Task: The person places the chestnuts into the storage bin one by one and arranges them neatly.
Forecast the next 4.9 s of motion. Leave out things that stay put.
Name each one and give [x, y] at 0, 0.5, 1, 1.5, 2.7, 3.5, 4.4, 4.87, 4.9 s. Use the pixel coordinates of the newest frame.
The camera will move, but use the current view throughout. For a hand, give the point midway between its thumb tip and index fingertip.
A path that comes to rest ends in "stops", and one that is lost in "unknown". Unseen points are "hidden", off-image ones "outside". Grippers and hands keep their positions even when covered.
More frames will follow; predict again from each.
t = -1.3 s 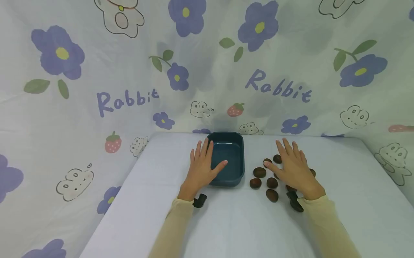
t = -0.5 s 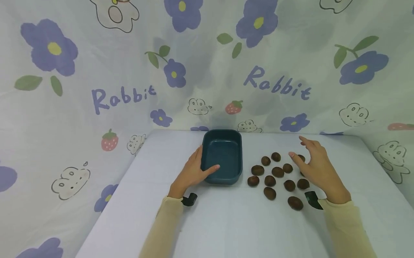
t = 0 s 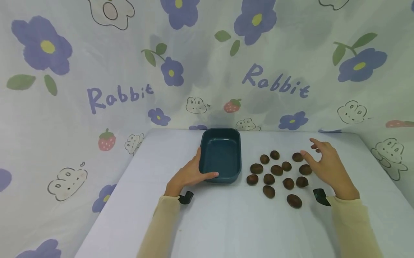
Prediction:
brown chestnut: [305, 170] [305, 170] [305, 170] [306, 169] [305, 167] [298, 161] [276, 153] [262, 152] [261, 152]
right hand: [301, 146] [303, 157] [304, 165] [302, 170] [301, 169] [294, 162] [273, 154] [258, 152] [257, 152]

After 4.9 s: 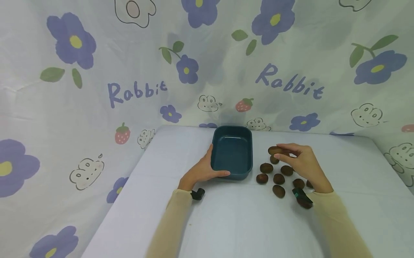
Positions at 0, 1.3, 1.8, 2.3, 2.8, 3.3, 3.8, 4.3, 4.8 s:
brown chestnut: [275, 150] [237, 153] [228, 157] [223, 161] [221, 165] stops
right hand: [270, 151] [229, 154] [220, 157] [216, 162] [214, 166] [212, 168] [211, 168] [214, 159] [235, 152]

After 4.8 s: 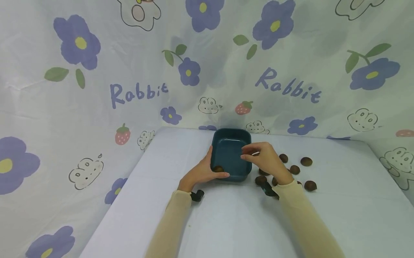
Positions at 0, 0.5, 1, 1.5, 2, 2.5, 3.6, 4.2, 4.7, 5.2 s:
brown chestnut: [310, 186] [310, 186] [310, 186] [310, 186] [310, 186] [311, 185] [310, 182] [304, 176] [292, 170] [278, 163]
right hand: [235, 154] [267, 151] [298, 156] [307, 171] [305, 180] [303, 186] [304, 184] [298, 178] [286, 171] [271, 165]

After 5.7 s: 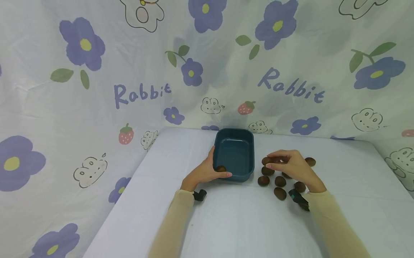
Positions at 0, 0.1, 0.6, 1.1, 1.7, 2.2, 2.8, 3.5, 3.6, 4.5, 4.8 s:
brown chestnut: [268, 161] [266, 160] [259, 159] [249, 160] [237, 163] [234, 167] [234, 169] stops
right hand: [261, 162] [259, 161] [251, 160] [241, 161] [228, 166] [225, 170] [225, 173] [223, 173] [223, 172] [257, 155] [277, 153]

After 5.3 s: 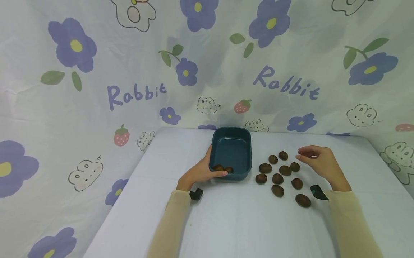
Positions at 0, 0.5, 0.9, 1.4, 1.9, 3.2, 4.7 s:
small brown chestnut: [295, 167] [295, 167] [295, 167] [295, 167] [295, 167] [291, 157] [255, 149]
right hand: [292, 154] [295, 161] [292, 165] [290, 168] [289, 169] [285, 160] [250, 150]

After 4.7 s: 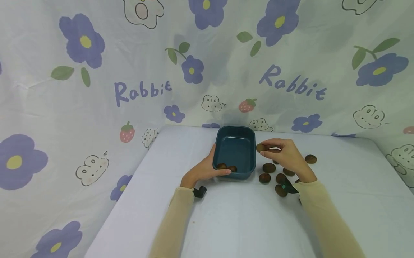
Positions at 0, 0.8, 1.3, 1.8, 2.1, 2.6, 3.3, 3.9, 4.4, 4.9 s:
small brown chestnut: [261, 148] [236, 153] [230, 157] [229, 159] [228, 159] stops
right hand: [255, 149] [230, 154] [223, 158] [221, 160] [221, 161] [219, 160] [239, 147] [263, 151] [265, 158] [264, 163]

